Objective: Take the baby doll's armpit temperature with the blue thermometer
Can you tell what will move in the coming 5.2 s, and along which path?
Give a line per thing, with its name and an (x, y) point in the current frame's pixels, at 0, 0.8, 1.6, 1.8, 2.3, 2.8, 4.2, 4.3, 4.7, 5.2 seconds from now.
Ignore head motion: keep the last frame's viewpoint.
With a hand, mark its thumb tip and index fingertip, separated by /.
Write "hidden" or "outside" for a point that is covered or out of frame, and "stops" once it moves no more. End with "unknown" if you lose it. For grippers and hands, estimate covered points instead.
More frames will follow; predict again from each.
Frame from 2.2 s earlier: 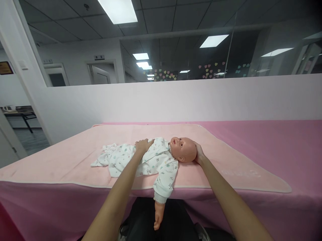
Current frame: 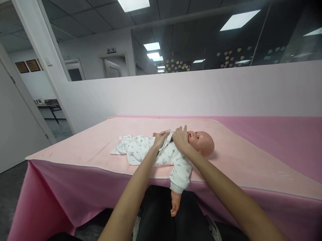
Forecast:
blue thermometer: hidden (164, 118) (208, 164) stops
left hand: (171, 133)/(172, 132) (172, 134)/(174, 133) (180, 143)/(179, 141) (178, 140)/(179, 140) (174, 136)/(174, 136) (175, 139)/(177, 138) stops
right hand: (175, 137)/(171, 138) (194, 117)/(188, 111) (224, 164)/(221, 163) (214, 154)/(212, 153) (176, 144)/(174, 144) (181, 143)/(176, 140) stops

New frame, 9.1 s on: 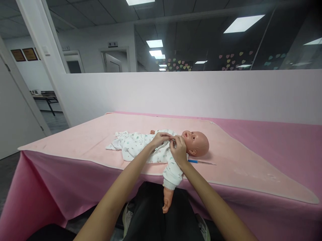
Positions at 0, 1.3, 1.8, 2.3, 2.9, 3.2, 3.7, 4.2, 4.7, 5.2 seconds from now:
left hand: (171, 139)/(173, 138) (160, 141)/(163, 139) (162, 142)/(165, 141) (161, 142)/(164, 143) (161, 143)/(164, 145) (161, 142)/(163, 141) (160, 142)/(164, 141) (161, 144)/(165, 144) stops
right hand: (173, 141)/(170, 140) (164, 143)/(162, 143) (167, 145)/(164, 144) (165, 147)/(164, 146) (167, 146)/(164, 147) (166, 146)/(165, 146) (165, 145)/(163, 146) (165, 144)/(164, 144) stops

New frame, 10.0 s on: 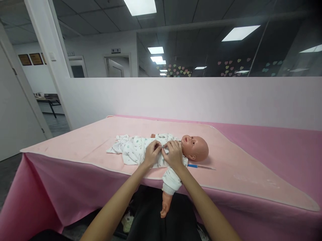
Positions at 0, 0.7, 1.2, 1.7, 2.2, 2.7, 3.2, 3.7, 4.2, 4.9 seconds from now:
left hand: (160, 147)/(161, 148) (150, 148)/(153, 147) (148, 148)/(152, 146) (148, 149)/(152, 147) (149, 149)/(154, 150) (152, 154)/(154, 151) (153, 154)/(156, 152) (154, 154)/(156, 151) (154, 154)/(155, 151) (154, 154)/(153, 150)
right hand: (163, 148)/(165, 149) (153, 152)/(152, 150) (153, 152)/(152, 150) (153, 152)/(152, 150) (153, 150)/(153, 151) (155, 151)/(152, 152) stops

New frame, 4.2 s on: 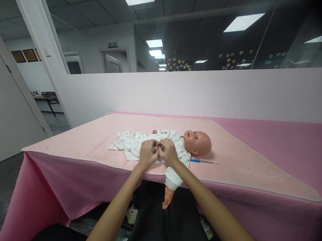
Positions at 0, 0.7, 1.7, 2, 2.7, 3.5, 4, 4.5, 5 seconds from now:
left hand: (157, 149)/(158, 147) (157, 149)/(156, 146) (155, 151)/(153, 149) (156, 151)/(157, 148) (154, 145)/(151, 147) (157, 148)/(154, 151) (151, 145)/(148, 150) (150, 145)/(149, 147) (150, 145)/(149, 147)
right hand: (160, 147)/(157, 148) (160, 147)/(156, 148) (159, 147)/(155, 148) (159, 146)/(156, 148) (161, 143)/(158, 144) (194, 157)/(190, 158) (200, 162)/(197, 162) (201, 155)/(198, 155) (195, 157)/(190, 153)

